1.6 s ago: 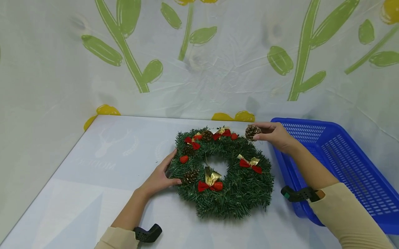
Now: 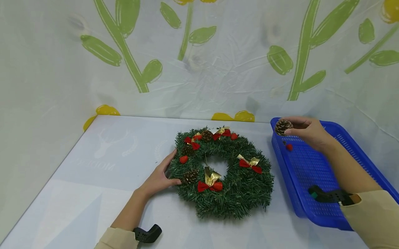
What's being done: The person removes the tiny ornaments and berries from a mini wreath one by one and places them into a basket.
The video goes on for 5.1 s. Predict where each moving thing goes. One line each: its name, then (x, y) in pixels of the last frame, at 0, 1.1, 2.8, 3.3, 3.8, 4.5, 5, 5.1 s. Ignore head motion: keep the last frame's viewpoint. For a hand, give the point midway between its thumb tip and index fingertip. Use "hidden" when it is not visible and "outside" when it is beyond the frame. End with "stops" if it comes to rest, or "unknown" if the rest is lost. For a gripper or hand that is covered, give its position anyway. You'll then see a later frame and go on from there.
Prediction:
brown pine cone: (284, 127) (303, 130) hidden (302, 145) stops
right hand: (283, 126) (302, 129) unknown

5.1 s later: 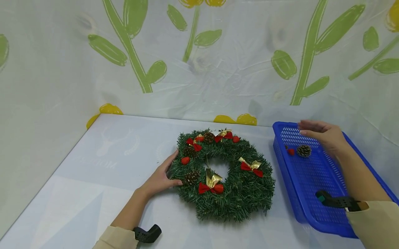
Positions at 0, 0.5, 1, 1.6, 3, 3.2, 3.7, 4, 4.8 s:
right hand: (300, 127) (297, 123) (286, 120) (269, 114) (236, 133) (235, 135) (235, 140) (236, 142) (239, 136)

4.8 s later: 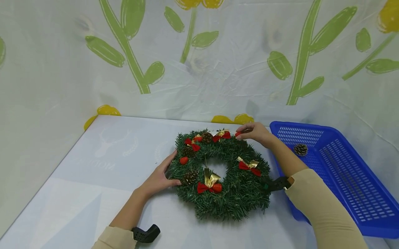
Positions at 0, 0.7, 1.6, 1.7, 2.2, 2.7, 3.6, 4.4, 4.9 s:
small red berry: (238, 134) (253, 133) (274, 135) (276, 135) (288, 137) (294, 142) (291, 154) (290, 161) (290, 162)
right hand: (236, 135) (250, 134) (274, 135) (275, 136) (286, 138) (291, 143) (291, 155) (289, 163) (289, 158)

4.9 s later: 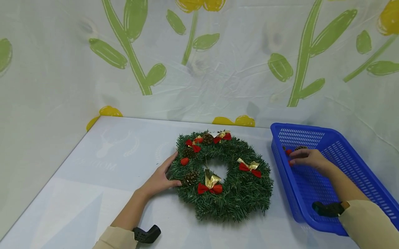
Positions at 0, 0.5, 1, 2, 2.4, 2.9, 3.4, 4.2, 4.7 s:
right hand: (290, 160) (294, 150) (295, 146) (292, 147) (290, 151) (283, 155) (274, 155) (254, 164) (239, 171)

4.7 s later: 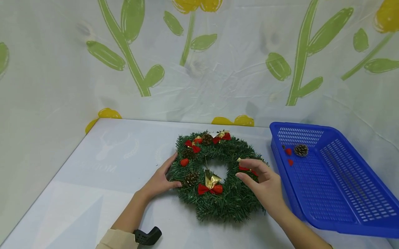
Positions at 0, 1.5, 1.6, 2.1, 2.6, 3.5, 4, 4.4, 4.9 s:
red oval berry ornament: (218, 189) (218, 189) (218, 189) (218, 189) (218, 190) (225, 185) (232, 183) (239, 181) (245, 179)
right hand: (239, 171) (214, 189) (214, 190) (211, 191) (212, 192) (220, 187) (228, 186) (234, 184) (241, 182)

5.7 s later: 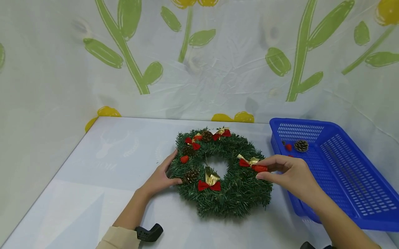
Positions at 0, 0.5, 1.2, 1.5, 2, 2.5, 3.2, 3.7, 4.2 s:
red oval berry ornament: (261, 169) (273, 162) (288, 153) (294, 150) (302, 144) (308, 136) (309, 137) (302, 144) (299, 152)
right hand: (257, 172) (269, 164) (285, 154) (292, 152) (301, 145) (307, 138) (307, 139) (300, 146) (297, 153)

